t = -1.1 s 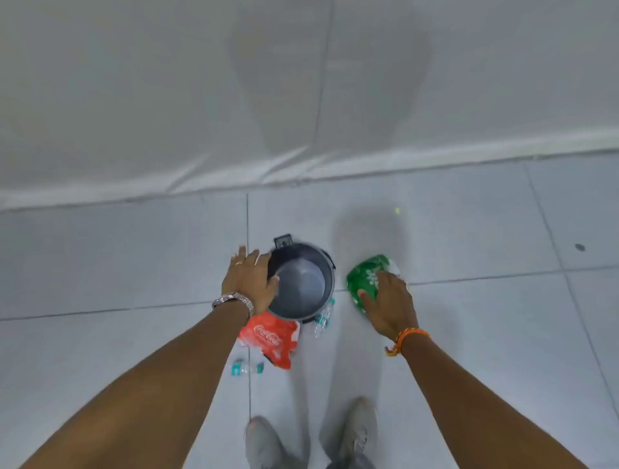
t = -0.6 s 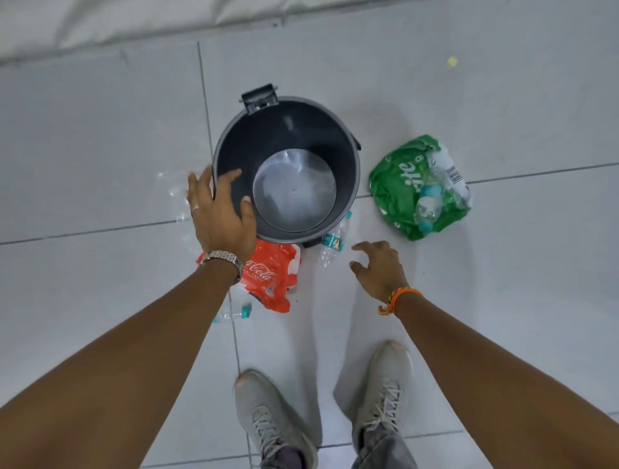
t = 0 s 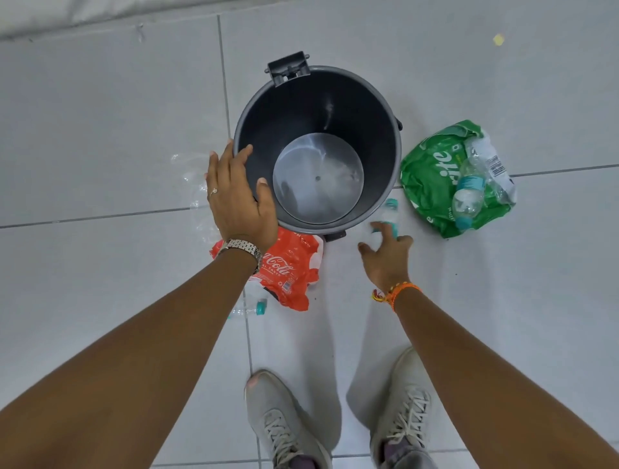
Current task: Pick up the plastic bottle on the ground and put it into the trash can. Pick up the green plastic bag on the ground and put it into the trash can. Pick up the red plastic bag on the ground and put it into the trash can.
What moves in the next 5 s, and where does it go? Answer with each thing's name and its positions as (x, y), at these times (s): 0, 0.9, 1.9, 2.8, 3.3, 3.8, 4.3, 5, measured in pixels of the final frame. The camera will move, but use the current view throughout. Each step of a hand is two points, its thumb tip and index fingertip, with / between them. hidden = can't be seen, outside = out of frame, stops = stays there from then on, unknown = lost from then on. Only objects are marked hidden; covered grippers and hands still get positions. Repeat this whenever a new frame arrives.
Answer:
small clear bottle with teal label: (386, 219) (330, 182) (330, 182) (330, 182) hidden hidden hidden hidden
small clear bottle with teal label: (470, 191) hidden (335, 155) (302, 174) hidden hidden hidden hidden
green Sprite plastic bag: (455, 179) (455, 179) (455, 179) (471, 170) (328, 110) (263, 188) stops
red Coca-Cola plastic bag: (285, 267) (285, 267) (285, 267) (285, 267) (285, 267) (285, 267) (285, 267) (194, 184)
left hand: (260, 177)/(248, 150) (264, 178)/(248, 148) (264, 182)/(248, 150) (263, 179)/(249, 147) (246, 186)/(242, 142) (239, 176)/(231, 151) (329, 302)/(326, 275) (357, 267)/(308, 215)
right hand: (362, 246)/(369, 228) (430, 178)/(433, 161) (383, 195)/(377, 164) (449, 211)/(461, 198) (287, 199)/(286, 183) (336, 134)/(341, 153) (394, 144)/(405, 114) (396, 145)/(403, 118)

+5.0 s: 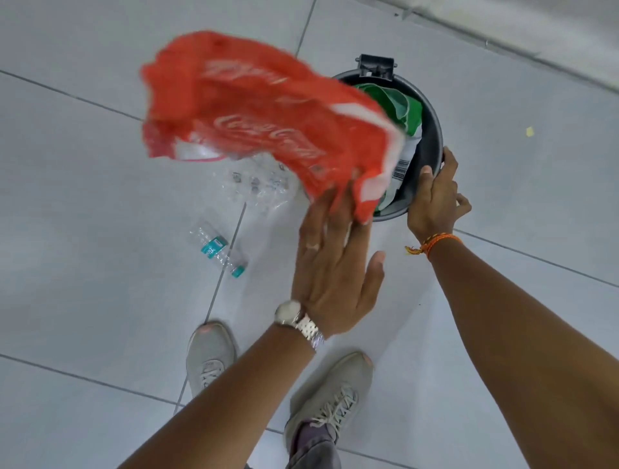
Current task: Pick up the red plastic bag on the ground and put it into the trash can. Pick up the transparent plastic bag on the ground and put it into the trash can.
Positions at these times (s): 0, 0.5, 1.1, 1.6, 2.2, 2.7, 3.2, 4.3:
small clear bottle with teal label: (217, 249) (217, 249) (217, 242) (330, 133) (340, 152) (340, 152) hidden hidden
red Coca-Cola plastic bag: (276, 118) (394, 126) (394, 126) (394, 126) (394, 126) (394, 126) (394, 126) (363, 123)
transparent plastic bag: (257, 181) (257, 181) (257, 181) (257, 181) (257, 181) (235, 135) (418, 46) (374, 127)
left hand: (379, 248)/(365, 187) (274, 227)/(281, 209) (242, 246)/(229, 245) (367, 179)/(360, 135) (274, 218)/(276, 206) (266, 199)/(243, 182) (376, 219)/(357, 198) (349, 170)/(345, 130)
right hand: (435, 171)/(446, 153) (422, 180)/(424, 177) (420, 175)/(425, 166) (466, 241)/(445, 230) (440, 219)/(425, 221) (399, 318)/(397, 314) (418, 285)/(424, 278) (348, 198)/(362, 160)

